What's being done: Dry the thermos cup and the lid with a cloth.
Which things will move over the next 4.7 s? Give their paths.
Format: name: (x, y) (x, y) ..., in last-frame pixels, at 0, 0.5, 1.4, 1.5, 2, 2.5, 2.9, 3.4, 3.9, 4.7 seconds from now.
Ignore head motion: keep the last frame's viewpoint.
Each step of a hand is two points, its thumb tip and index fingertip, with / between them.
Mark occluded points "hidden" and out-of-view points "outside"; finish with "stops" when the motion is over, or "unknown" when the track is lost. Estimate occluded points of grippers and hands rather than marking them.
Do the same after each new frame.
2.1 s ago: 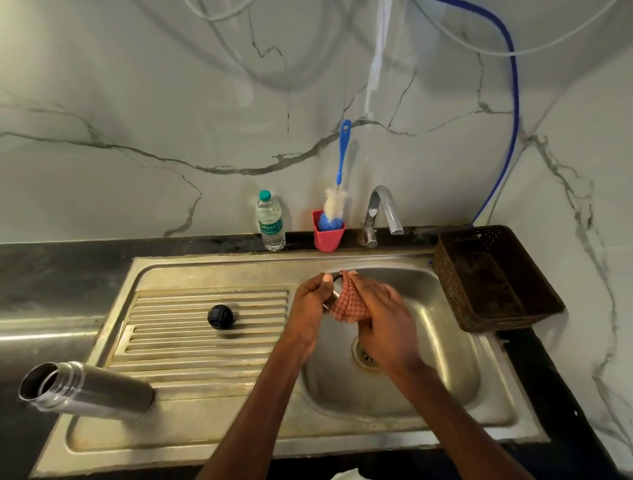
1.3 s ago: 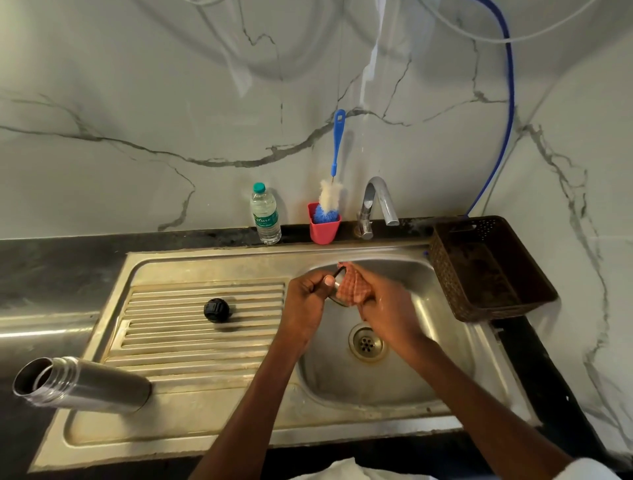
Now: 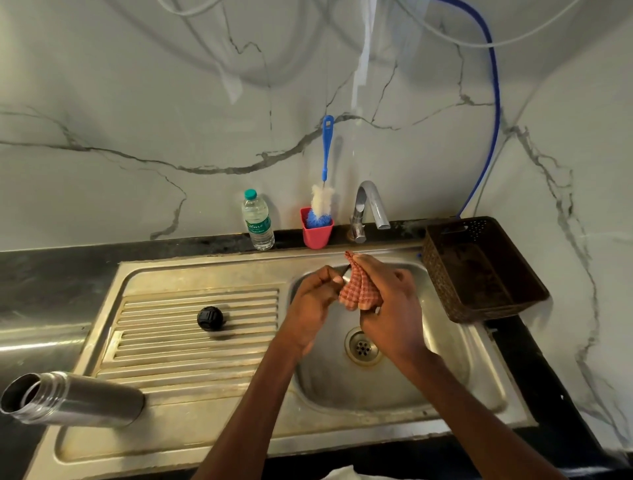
steel thermos cup with black interior: (346, 276) (360, 271) (357, 274) (356, 274) (353, 273) (348, 289) (360, 275) (351, 270) (355, 283) (326, 270)
red checkered cloth: (360, 287) (360, 311) (375, 284) (359, 295) (368, 302) (365, 300) (378, 278) (373, 270) (373, 307) (352, 281)
left hand: (337, 281)/(347, 287) (342, 271)/(356, 269) (341, 274)/(358, 279) (344, 276)/(362, 280) (334, 268)/(349, 270) (349, 280)/(362, 277) (349, 287)/(360, 271) (345, 281)/(355, 267) (345, 281)/(352, 275) (324, 277)/(335, 274)
right hand: (363, 306)/(361, 252) (357, 307)/(352, 285) (380, 307)/(371, 259) (378, 307)/(365, 254) (365, 282)/(357, 263) (365, 313)/(359, 268) (380, 306)/(376, 252) (371, 292)/(363, 253) (371, 283)/(363, 268) (372, 307)/(358, 249)

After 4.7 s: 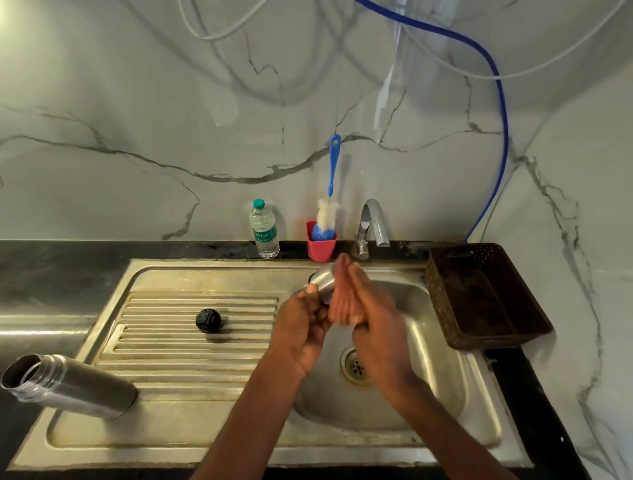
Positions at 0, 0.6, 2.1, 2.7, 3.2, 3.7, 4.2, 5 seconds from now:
steel thermos cup with black interior: (323, 282) (331, 288) (168, 384) (162, 391) stops
red checkered cloth: (345, 294) (348, 293) (222, 392) (245, 368) (269, 351) (330, 331) (369, 327) (361, 312)
black thermos stopper lid: (208, 321) (208, 321) (208, 321) (208, 321) (208, 318) (284, 288) (323, 299) (322, 311)
left hand: (318, 287)/(329, 286) (314, 282)/(337, 290) (174, 391)/(178, 397) (194, 348)/(184, 338) (215, 329)/(202, 316) (294, 302)/(277, 283) (335, 314)/(320, 289) (314, 317)/(314, 308)
right hand: (363, 321)/(353, 263) (359, 307)/(340, 265) (223, 388)/(216, 382) (235, 361)/(237, 356) (263, 344)/(266, 340) (329, 327)/(328, 319) (370, 324)/(369, 314) (363, 312)/(358, 306)

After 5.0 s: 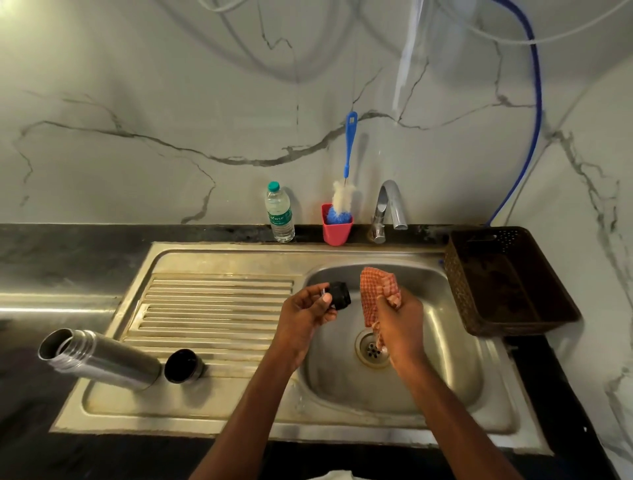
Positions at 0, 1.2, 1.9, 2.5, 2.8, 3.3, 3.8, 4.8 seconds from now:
red checkered cloth: (377, 296) (358, 296) (361, 327) (364, 330) (371, 330) (366, 332) (373, 289) (347, 287)
black thermos stopper lid: (337, 295) (347, 302) (351, 300) (360, 294) (368, 289) (352, 290) (344, 288) (335, 275)
left hand: (329, 301)/(329, 291) (338, 305)/(338, 285) (337, 307)/(340, 286) (350, 305)/(350, 283) (352, 301)/(359, 276) (339, 308)/(350, 287) (331, 292)/(334, 279) (339, 301)/(345, 290)
right hand: (378, 296)/(373, 290) (367, 308)/(350, 270) (362, 309)/(352, 302) (363, 323)/(352, 306) (368, 320)/(357, 304) (365, 330)/(353, 315) (376, 300)/(358, 268) (358, 299)/(358, 252)

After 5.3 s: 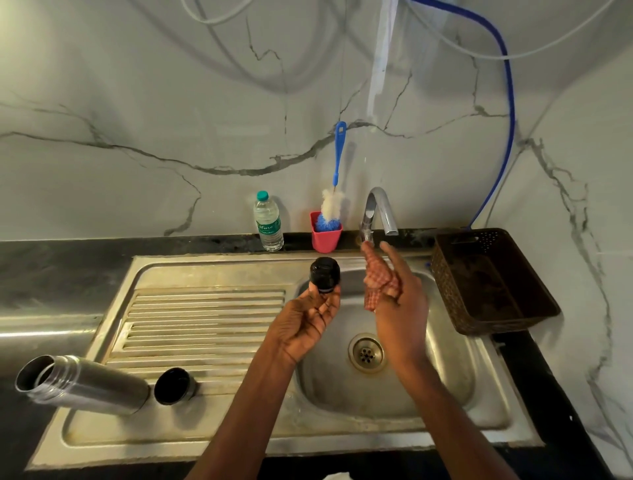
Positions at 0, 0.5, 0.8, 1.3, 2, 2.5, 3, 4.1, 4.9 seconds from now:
red checkered cloth: (379, 279) (384, 285) (387, 294) (378, 291) (347, 303) (354, 294) (360, 332) (348, 323) (381, 319)
black thermos stopper lid: (324, 273) (336, 264) (331, 292) (347, 303) (330, 294) (346, 305) (339, 288) (325, 291) (324, 303)
left hand: (326, 299)/(329, 280) (326, 282)/(331, 266) (326, 301)/(329, 298) (339, 305)/(341, 302) (335, 299)/(330, 287) (340, 303)/(337, 290) (336, 302)/(328, 280) (312, 305)/(314, 287) (338, 315)/(324, 291)
right hand: (383, 292)/(385, 243) (390, 291)/(384, 254) (394, 295)/(389, 265) (383, 308)/(375, 266) (361, 320)/(352, 274) (359, 311)/(339, 282) (363, 338)/(348, 317) (353, 328)/(341, 309) (391, 327)/(381, 310)

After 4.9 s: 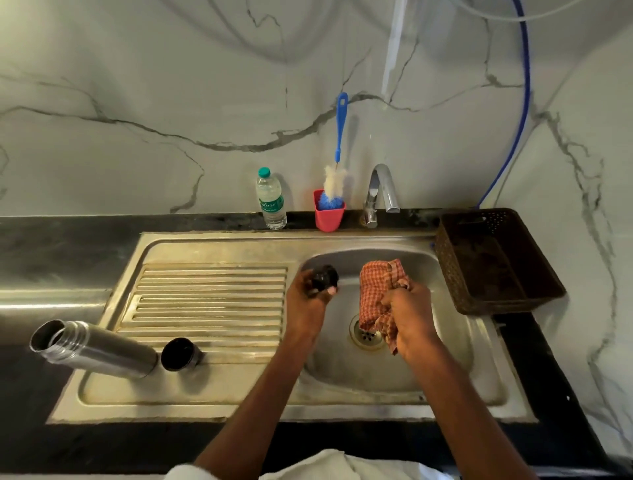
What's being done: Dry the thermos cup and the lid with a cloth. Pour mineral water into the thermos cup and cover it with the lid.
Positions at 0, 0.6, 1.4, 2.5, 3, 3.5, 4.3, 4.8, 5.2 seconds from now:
red checkered cloth: (378, 295) (315, 338) (269, 339) (416, 291) (497, 251) (476, 264) (491, 269) stops
black thermos stopper lid: (322, 279) (231, 353) (222, 351) (221, 356) stops
clear water bottle with green label: (271, 202) (271, 202) (271, 202) (271, 202) (271, 202) (271, 202) (271, 202) (272, 198) (286, 212)
teal bottle cap: (264, 172) (264, 172) (264, 172) (264, 172) (264, 172) (264, 172) (264, 172) (265, 171) (296, 172)
left hand: (336, 291)/(322, 268) (244, 355)/(219, 341) (225, 352)/(222, 344) (393, 286)/(393, 272) (504, 235)/(492, 233) (458, 247)/(457, 242) (273, 278)/(246, 255) stops
right hand: (388, 304)/(378, 286) (318, 342)/(306, 326) (264, 346)/(254, 330) (435, 288)/(454, 252) (509, 251)/(506, 238) (488, 262)/(486, 252) (285, 248)/(286, 233) (251, 205)/(274, 199) (267, 214)/(282, 210)

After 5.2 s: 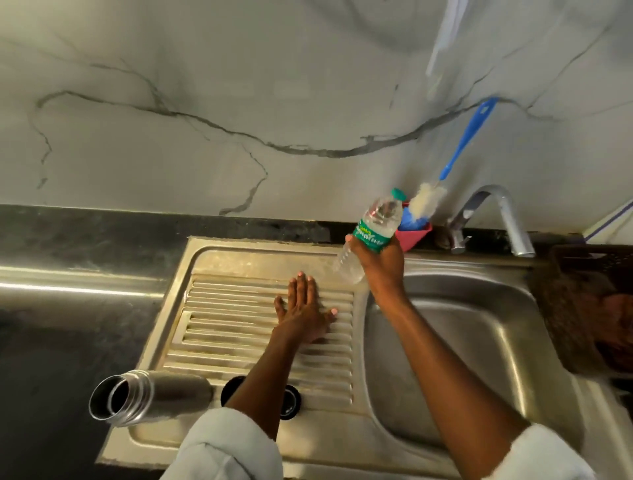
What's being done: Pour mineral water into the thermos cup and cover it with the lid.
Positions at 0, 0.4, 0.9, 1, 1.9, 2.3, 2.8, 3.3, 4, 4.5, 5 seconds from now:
steel thermos flask: (153, 395) (153, 395) (153, 395) (153, 395) (153, 395) (153, 395) (153, 395) (154, 391) (251, 324) (392, 302) (397, 277)
clear water bottle with green label: (370, 238) (426, 338) (454, 359) (450, 353) (378, 399) (366, 402) (347, 389) (271, 400) (378, 374) (481, 314) (510, 259)
teal bottle cap: (399, 195) (429, 282) (450, 312) hidden hidden hidden (326, 440) stops
left hand: (336, 304)/(307, 277) (406, 265)/(420, 265) (442, 304)/(451, 295) (445, 302)/(449, 298) (343, 418)/(336, 425) (338, 423)/(322, 419) (267, 430)/(263, 436) (180, 421)/(116, 401) (283, 350)/(236, 332) (410, 342)/(384, 310) (414, 312)/(389, 281)
right hand: (348, 239)/(362, 232) (403, 334)/(411, 316) (427, 370)/(429, 337) (428, 369)/(432, 332) (360, 432)/(372, 388) (342, 432)/(361, 392) (317, 412)/(344, 373) (233, 417)/(270, 375) (340, 376)/(375, 346) (453, 338)/(481, 295) (488, 282)/(501, 220)

